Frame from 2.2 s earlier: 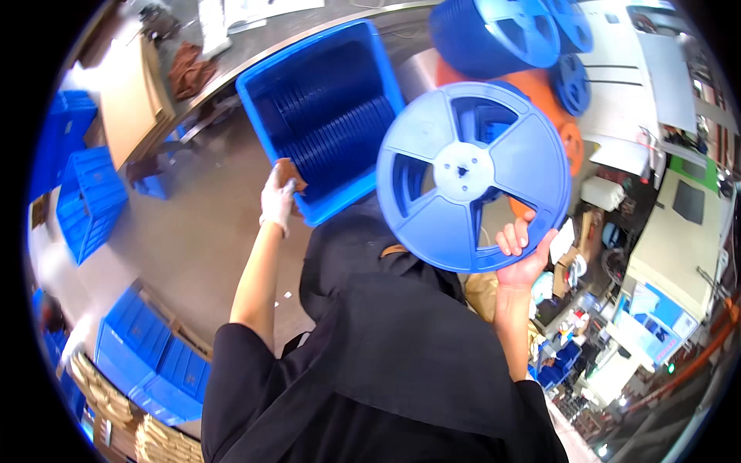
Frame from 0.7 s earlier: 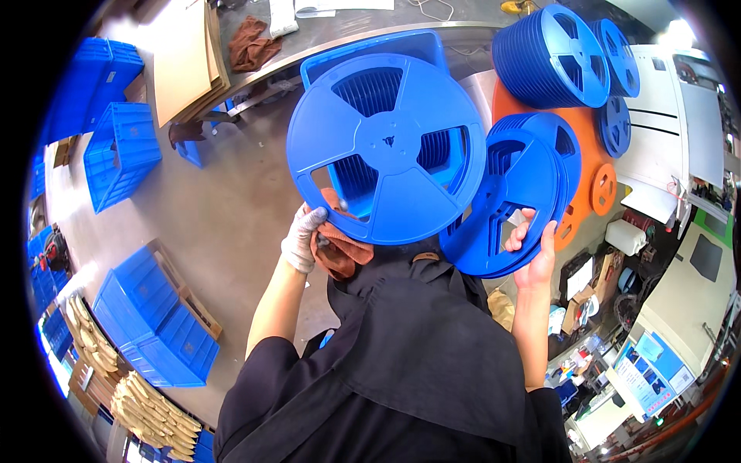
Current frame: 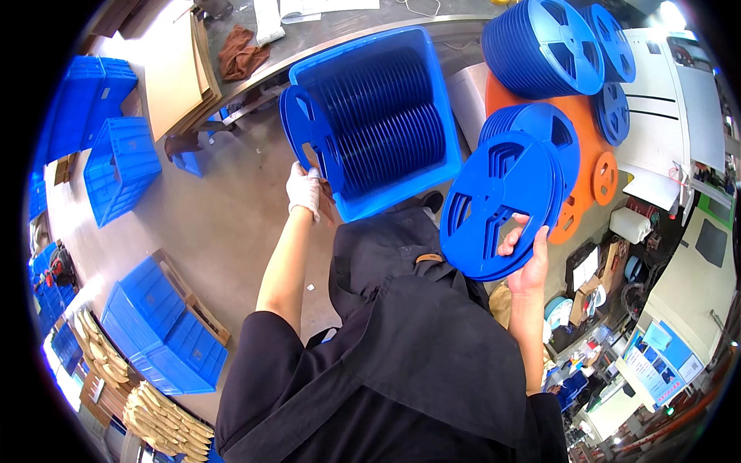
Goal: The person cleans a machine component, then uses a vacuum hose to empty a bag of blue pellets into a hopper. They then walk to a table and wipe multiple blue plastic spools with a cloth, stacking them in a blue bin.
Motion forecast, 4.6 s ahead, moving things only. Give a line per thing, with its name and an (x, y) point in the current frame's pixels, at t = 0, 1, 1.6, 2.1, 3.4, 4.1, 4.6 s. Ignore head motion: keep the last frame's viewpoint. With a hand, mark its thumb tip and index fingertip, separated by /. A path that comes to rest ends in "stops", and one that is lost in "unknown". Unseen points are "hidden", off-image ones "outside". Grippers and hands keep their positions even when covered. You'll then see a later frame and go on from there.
blue plastic spool: (498, 206) (510, 182) (437, 148) (383, 139) (319, 130) hidden hidden
blue plastic spool: (507, 208) (513, 186) (517, 189) (483, 206) (479, 220) (502, 173) (459, 163)
brown wiping cloth: (325, 197) (405, 163) (376, 216) (342, 240) (336, 181) (406, 156) (385, 236)
left hand: (313, 169)/(313, 165) (396, 200)/(413, 197) (378, 221)/(379, 201) (323, 205)/(329, 196) (330, 155)/(324, 145) (402, 191)/(424, 183) (385, 213)/(390, 198)
right hand: (548, 226)/(519, 217) (600, 249)/(581, 234) (581, 211)/(545, 189) (495, 224)/(494, 221) (501, 238)/(494, 239) (571, 233)/(557, 232) (580, 223)/(548, 192)

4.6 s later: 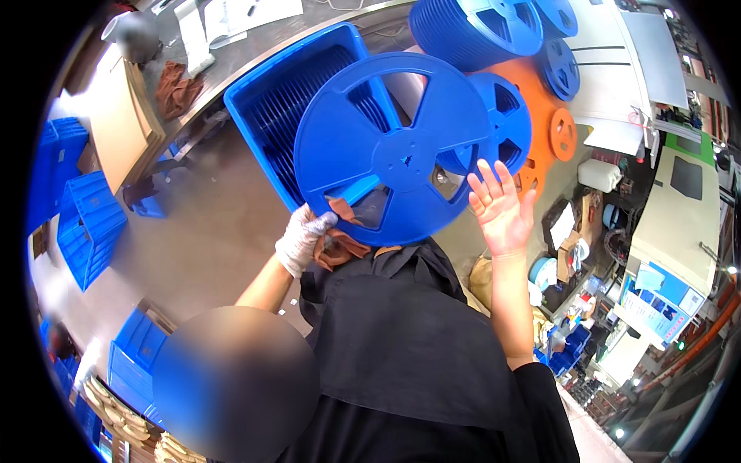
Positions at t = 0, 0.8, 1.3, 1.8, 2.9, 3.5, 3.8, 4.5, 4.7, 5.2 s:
blue plastic spool: (399, 153) (327, 146) (259, 162) (262, 147) hidden hidden hidden hidden hidden hidden
brown wiping cloth: (340, 241) (311, 237) (285, 215) (289, 196) (310, 280) (321, 273) (330, 290) (334, 295) (329, 291) (336, 291)
left hand: (334, 218)/(338, 203) (292, 210)/(296, 203) (272, 192)/(273, 189) (279, 169)/(276, 166) (316, 276)/(311, 269) (329, 274)/(322, 262) (339, 293)/(330, 280) (342, 297)/(335, 287) (338, 295)/(329, 283) (345, 294)/(336, 282)
right hand: (538, 189)/(498, 163) (506, 196)/(486, 187) (501, 204)/(483, 197) (499, 209)/(482, 201) (446, 160)/(463, 132) (434, 154)/(460, 124) (428, 148)/(445, 127) (414, 182)/(433, 141) (418, 218)/(426, 181) (500, 178)/(496, 171)

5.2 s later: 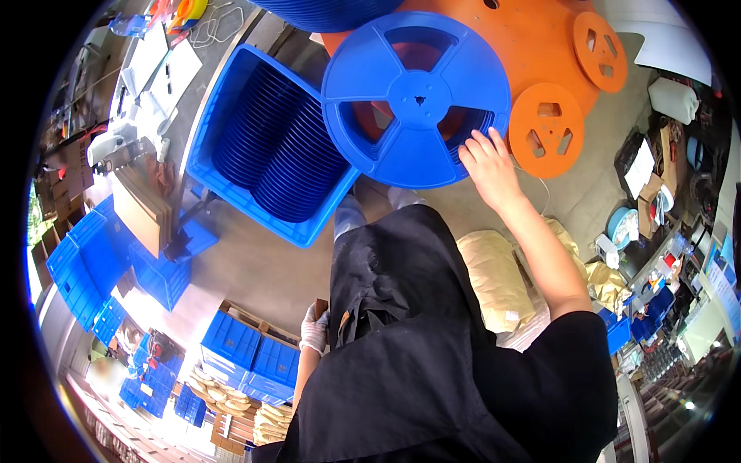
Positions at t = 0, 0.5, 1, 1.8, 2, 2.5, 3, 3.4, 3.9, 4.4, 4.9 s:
blue plastic spool: hidden (417, 115) (356, 121) (251, 262) (254, 257) (212, 269) (210, 252) (211, 245) (210, 224) (210, 207) hidden
blue plastic spool: (418, 100) (420, 109) (346, 129) (231, 291) (233, 286) (232, 262) (267, 260) (265, 271) (260, 283) (253, 291) (213, 281)
brown wiping cloth: (321, 309) (315, 305) (293, 260) (191, 237) (216, 267) (215, 279) (242, 320) (242, 304) (245, 252) (249, 228) (263, 260)
left hand: (328, 312)/(322, 300) (323, 309)/(317, 296) (298, 262)/(290, 246) (219, 263)/(201, 241) (223, 272)/(204, 258) (241, 305)/(233, 299) (216, 310)/(224, 293) (219, 290)/(219, 280) (218, 237)/(221, 238) (217, 216)/(219, 218) (250, 256)/(246, 250)
right hand: (473, 162)/(465, 151) (462, 183)/(457, 178) (453, 224)/(462, 208) (343, 315)/(312, 312) (344, 314)/(312, 306) (260, 305)/(240, 264) (350, 315)/(333, 247) (325, 294)/(322, 248) (332, 296)/(331, 264) (330, 303)/(333, 274) (284, 332)/(288, 275)

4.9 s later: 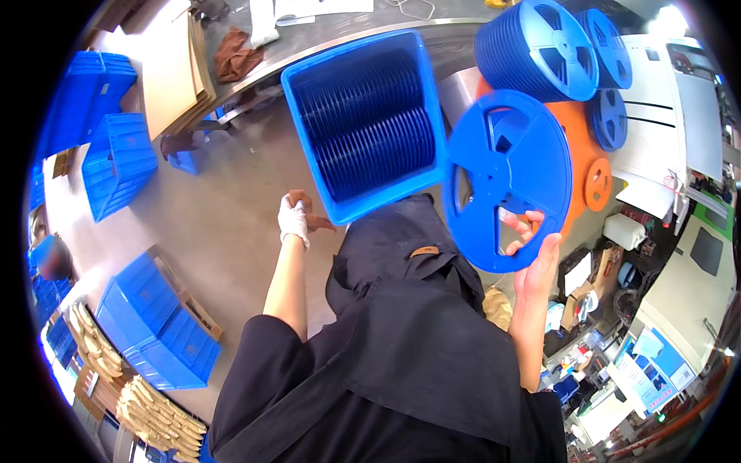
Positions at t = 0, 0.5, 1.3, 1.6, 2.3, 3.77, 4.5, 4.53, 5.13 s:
blue plastic spool: (507, 182) (445, 181) (409, 134) (361, 148) (306, 194) hidden hidden hidden hidden
brown wiping cloth: (309, 212) (440, 185) (367, 201) (334, 216) (331, 230) (339, 228) (308, 224) (307, 223) (289, 221)
blue plastic bin: (366, 125) (366, 125) (366, 125) (366, 125) (366, 125) (366, 125) (353, 130) (353, 135) (349, 167)
left hand: (299, 199)/(294, 193) (460, 211)/(486, 184) (356, 206)/(365, 203) (306, 222)/(323, 202) (329, 242)/(325, 240) (331, 221)/(318, 228) (305, 166)/(302, 162) (303, 168)/(300, 163) (279, 191)/(279, 193)
right hand: (560, 233)/(533, 210) (557, 227)/(524, 223) (591, 178)/(536, 143) (564, 169)/(537, 154) (327, 136)/(318, 114) (395, 131)/(402, 108) (432, 121)/(441, 120) (431, 127)/(440, 126) (415, 162)/(419, 152)

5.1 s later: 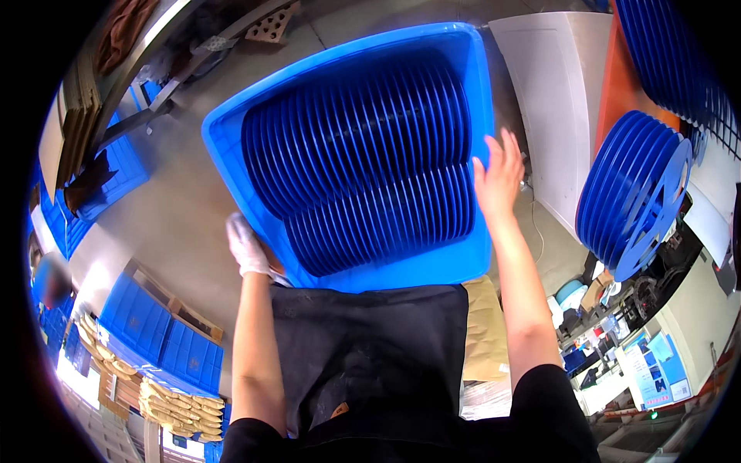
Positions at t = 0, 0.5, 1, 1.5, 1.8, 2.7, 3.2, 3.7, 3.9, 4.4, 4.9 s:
left hand: (241, 212)/(245, 208) (222, 163)/(230, 168) (221, 156)/(226, 160) (223, 155)/(227, 159) unknown
right hand: (481, 158)/(491, 140) (467, 119)/(466, 114) (470, 126)/(464, 106) (456, 123)/(458, 120) (477, 120)/(478, 117) (452, 120)/(451, 113) (436, 121)/(429, 113) (419, 124)/(415, 118) (414, 125)/(405, 121) (398, 131)/(389, 124) (382, 136)/(377, 127)

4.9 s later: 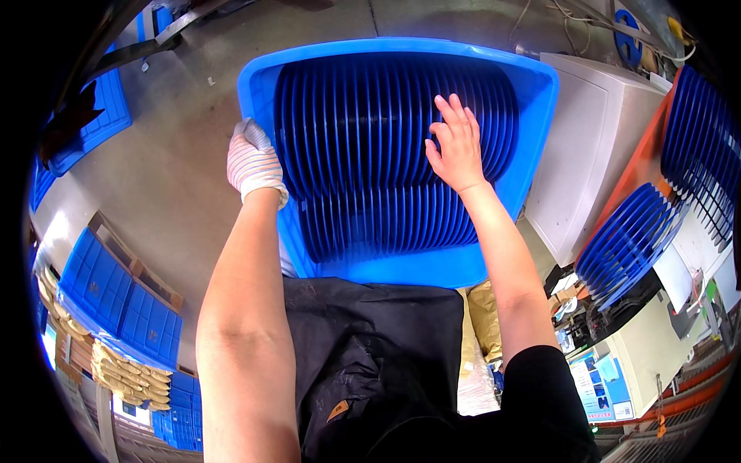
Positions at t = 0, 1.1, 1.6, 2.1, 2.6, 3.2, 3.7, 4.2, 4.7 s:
blue plastic bin: (395, 160) (389, 161) (389, 160) (386, 159) (386, 159) (385, 157) (385, 158) (379, 156) (395, 182)
left hand: (249, 119)/(246, 122) (253, 119)/(248, 122) (254, 121)/(249, 122) (254, 121)/(251, 123) (254, 121)/(252, 123) (254, 121)/(252, 123) (254, 121)/(252, 122) (257, 120)/(255, 123) (231, 126)/(239, 130)
right hand: (431, 140)/(432, 131) (395, 144)/(398, 134) (383, 147)/(383, 138) (369, 148)/(361, 143) (349, 149)/(345, 144) (328, 151)/(327, 144) (311, 154)/(312, 145) (298, 156)/(297, 145) (315, 219)/(323, 185)

